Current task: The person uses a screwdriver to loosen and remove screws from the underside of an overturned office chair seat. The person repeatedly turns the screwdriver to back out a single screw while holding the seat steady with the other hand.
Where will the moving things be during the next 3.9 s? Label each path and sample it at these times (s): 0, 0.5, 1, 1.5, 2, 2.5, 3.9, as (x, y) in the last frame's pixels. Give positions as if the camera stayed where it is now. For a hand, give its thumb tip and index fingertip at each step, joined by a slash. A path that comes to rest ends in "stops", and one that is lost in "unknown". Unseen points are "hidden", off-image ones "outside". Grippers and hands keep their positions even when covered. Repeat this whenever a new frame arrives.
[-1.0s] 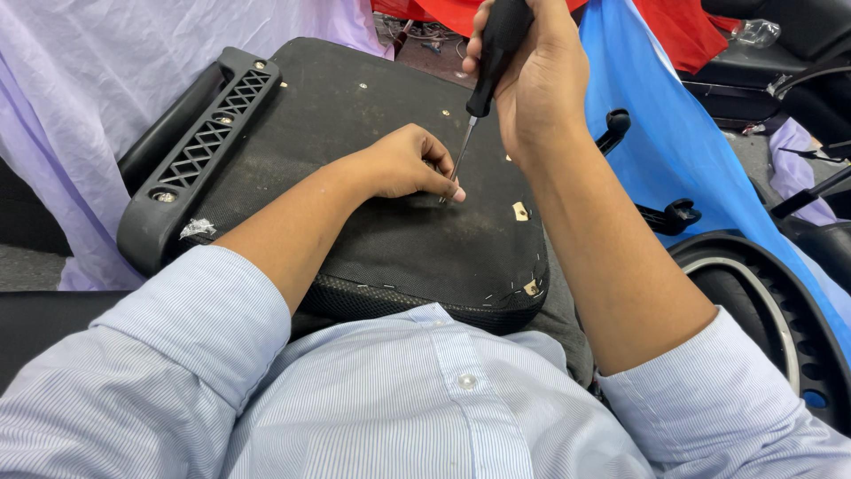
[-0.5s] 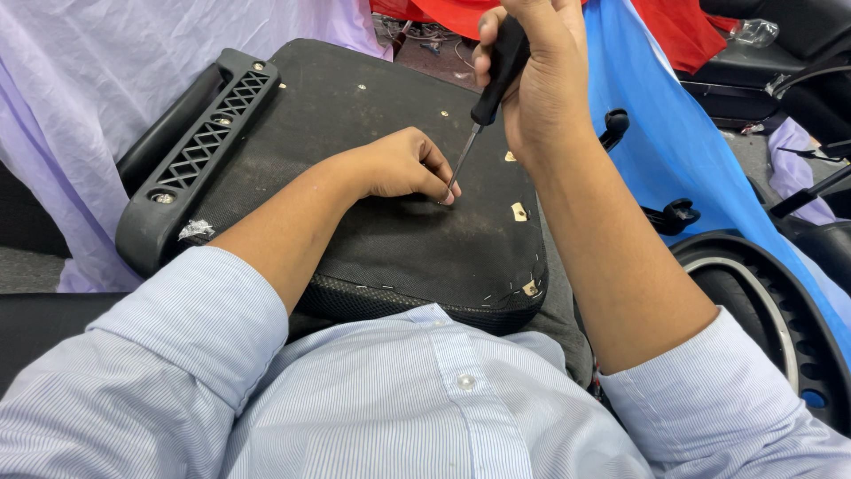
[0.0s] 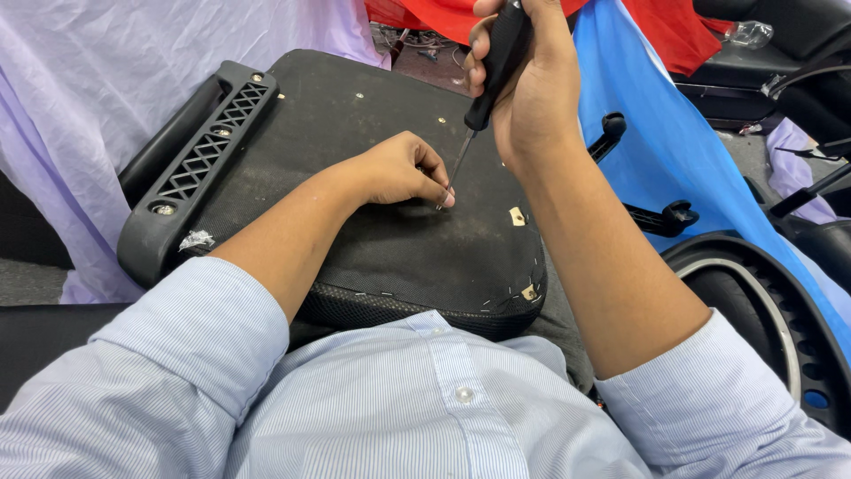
right hand: outside/(489, 15) outside/(489, 6) outside/(490, 11) outside/(516, 18) outside/(511, 27) outside/(518, 45) outside/(500, 19)

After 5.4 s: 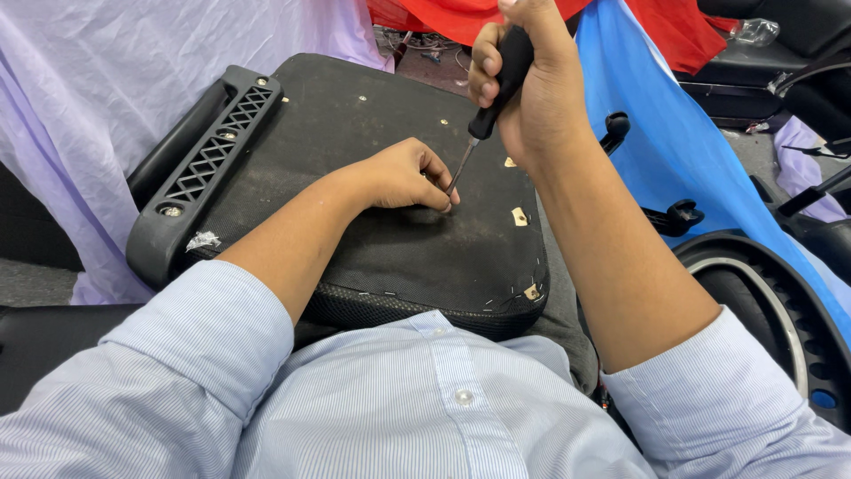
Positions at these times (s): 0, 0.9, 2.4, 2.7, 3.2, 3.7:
left hand: (446, 208)/(450, 203) (435, 149)/(411, 168) (437, 163)/(414, 173) stops

